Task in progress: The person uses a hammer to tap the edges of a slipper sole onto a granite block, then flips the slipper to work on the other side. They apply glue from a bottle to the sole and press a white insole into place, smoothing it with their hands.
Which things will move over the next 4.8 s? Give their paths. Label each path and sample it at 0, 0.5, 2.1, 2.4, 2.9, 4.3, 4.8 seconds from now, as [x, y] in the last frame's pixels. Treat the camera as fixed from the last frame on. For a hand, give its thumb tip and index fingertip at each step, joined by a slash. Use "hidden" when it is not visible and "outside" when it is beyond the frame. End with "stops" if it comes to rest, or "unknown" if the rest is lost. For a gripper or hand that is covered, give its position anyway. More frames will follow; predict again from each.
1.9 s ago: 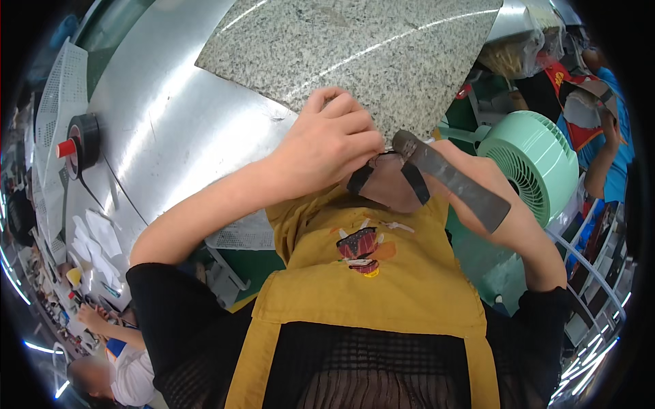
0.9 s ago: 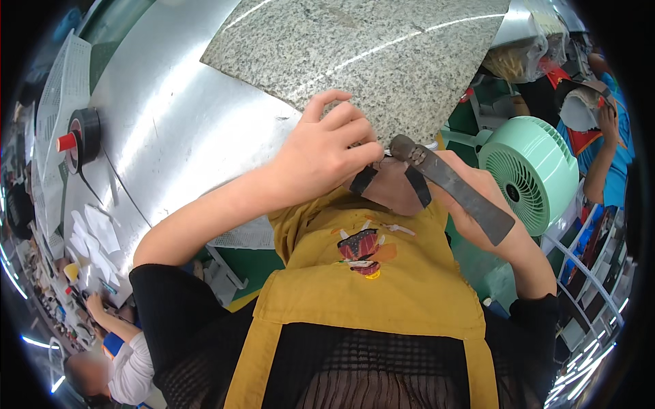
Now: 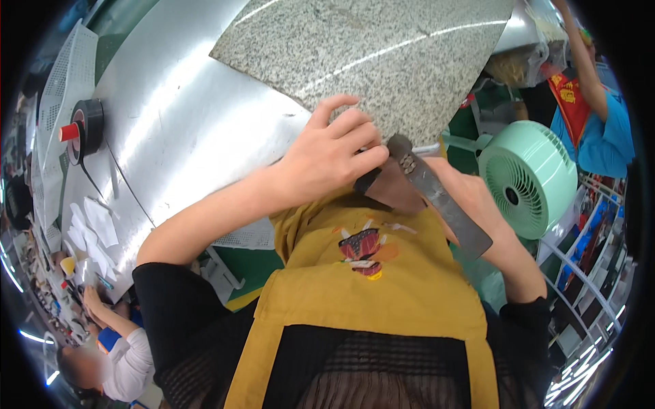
metal hammer with wooden handle: [438, 194] [495, 161] [470, 174] [458, 184] [475, 176] [474, 185] [503, 163]
brown slipper upper with pale lining: [392, 186] [412, 194] [400, 182] [394, 183] [396, 183] [391, 192] [406, 188]
left hand: [368, 155]/[378, 148] [402, 177]/[400, 171] [374, 161]/[394, 150] [367, 156]/[385, 147] [370, 160]/[381, 154] [395, 154]/[397, 145] [416, 157]/[420, 148]
right hand: [433, 185]/[423, 164] [478, 174]/[468, 154] [454, 192]/[442, 156] [446, 196]/[436, 157] [443, 193]/[434, 155] [460, 185]/[456, 177] [489, 166]/[483, 169]

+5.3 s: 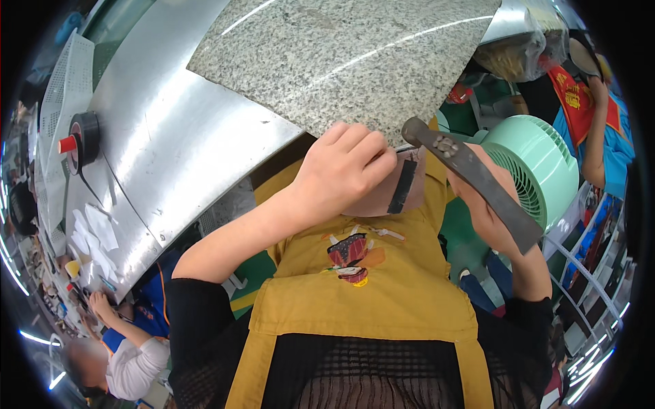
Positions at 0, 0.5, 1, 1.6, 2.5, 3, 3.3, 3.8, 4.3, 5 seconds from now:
metal hammer with wooden handle: [473, 174] [451, 184] [468, 170] [447, 185] [464, 182] [462, 179] [466, 186] [439, 192] [442, 188] [440, 178]
brown slipper upper with pale lining: [389, 188] [379, 187] [387, 190] [377, 193] [377, 192] [378, 192] [383, 190] [375, 193] stops
left hand: [373, 165]/[386, 154] [367, 163]/[380, 151] [365, 170]/[380, 159] [357, 171]/[376, 160] [354, 170]/[367, 163] [375, 154]/[381, 150] [362, 165]/[376, 157] [356, 163]/[371, 156] [352, 169]/[364, 160] [359, 165]/[364, 158]
right hand: [451, 179]/[442, 163] [437, 201]/[428, 162] [445, 186]/[437, 158] [437, 181]/[429, 167] [428, 203]/[412, 163] [448, 188]/[438, 160] [443, 186]/[434, 164] [428, 200]/[416, 161] [425, 202]/[413, 164] [423, 191]/[413, 171]

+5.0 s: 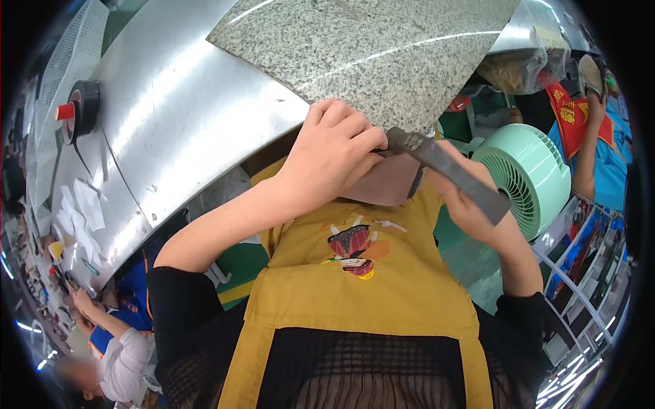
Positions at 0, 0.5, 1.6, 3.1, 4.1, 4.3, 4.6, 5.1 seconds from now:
metal hammer with wooden handle: [448, 170] [468, 175] [462, 194] [473, 174] [457, 176] [466, 177] [471, 171] [444, 186]
brown slipper upper with pale lining: [383, 182] [388, 186] [385, 187] [397, 185] [385, 186] stops
left hand: [368, 154]/[375, 147] [386, 153]/[389, 147] [362, 164]/[378, 158] [380, 155]/[396, 144] [368, 159]/[383, 147] [369, 161]/[386, 148] [366, 159]/[384, 147] [365, 163]/[380, 151]
right hand: [432, 181]/[423, 161] [453, 180]/[447, 163] [437, 198]/[428, 166] [459, 171]/[451, 152] [444, 191]/[432, 149] [444, 180]/[435, 148] [442, 189]/[432, 146] [432, 184]/[421, 155]

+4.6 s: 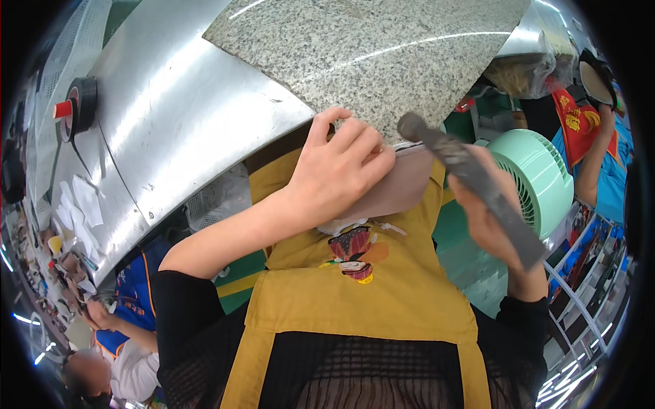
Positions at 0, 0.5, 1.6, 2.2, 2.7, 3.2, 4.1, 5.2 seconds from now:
metal hammer with wooden handle: [473, 180] [444, 193] [431, 79] stops
brown slipper upper with pale lining: [387, 190] [387, 192] [382, 196] [355, 238] [352, 246] [347, 234] [339, 218] [363, 198]
left hand: [365, 162]/[383, 151] [364, 167]/[379, 155] [365, 167]/[376, 162] [358, 214]/[368, 204] [355, 246]/[356, 234] [360, 218]/[357, 209] [358, 180]/[359, 186] [382, 157]/[378, 150]
right hand: [442, 197]/[433, 153] [431, 191]/[422, 161] [435, 79]/[435, 58] [395, 227]/[395, 211] [403, 239]/[402, 222] [398, 222]/[393, 201] [404, 212]/[410, 212] [419, 155]/[427, 146]

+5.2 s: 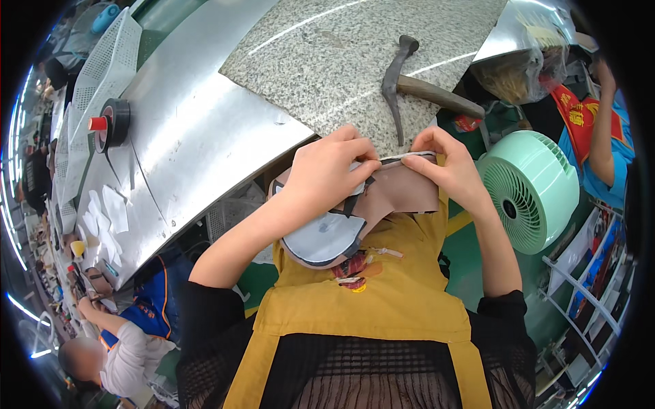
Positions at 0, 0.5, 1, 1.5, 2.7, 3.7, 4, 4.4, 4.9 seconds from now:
metal hammer with wooden handle: [409, 87] [409, 87] [412, 90] [465, 163] [436, 187] [437, 178] [428, 188] [435, 186] [426, 191]
left hand: [373, 166]/[370, 160] [378, 165]/[381, 157] [369, 174]/[387, 161] [367, 180]/[387, 163] [363, 183]/[378, 166] [363, 179]/[377, 165] [358, 181]/[368, 166] stops
right hand: [408, 161]/[417, 153] [411, 160]/[420, 149] [420, 99]/[420, 77] [442, 175]/[433, 151] [433, 198]/[413, 161] [422, 195]/[414, 157] [414, 211]/[408, 163] [426, 189]/[414, 162] [418, 209]/[404, 163]

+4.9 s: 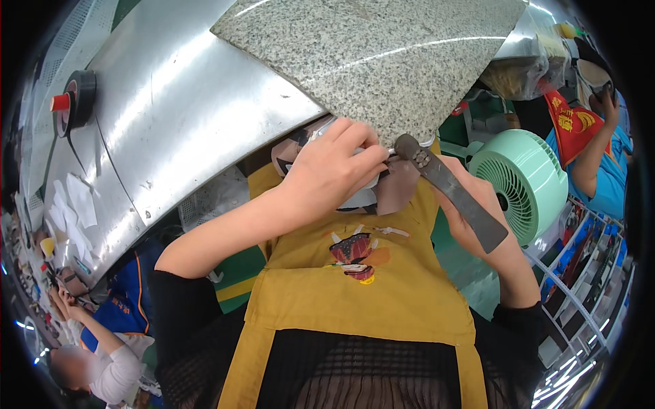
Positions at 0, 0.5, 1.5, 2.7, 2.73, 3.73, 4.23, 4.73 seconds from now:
metal hammer with wooden handle: [450, 189] [447, 188] [433, 196] [461, 184] [443, 187] [466, 89] stops
brown slipper upper with pale lining: [360, 186] [359, 187] [358, 187] [362, 182] [364, 183] [354, 209] [329, 291] [360, 180]
left hand: [368, 169]/[383, 152] [364, 170]/[382, 158] [374, 163]/[368, 157] [375, 159]/[367, 153] [374, 160]/[367, 154] [368, 210]/[368, 191] [337, 283]/[327, 259] [236, 303]/[209, 227]
right hand: [435, 204]/[426, 156] [433, 203]/[422, 162] [423, 197]/[413, 162] [426, 189]/[417, 159] [427, 188]/[417, 160] [403, 198]/[395, 172] [389, 273]/[390, 245] [458, 86]/[421, 83]

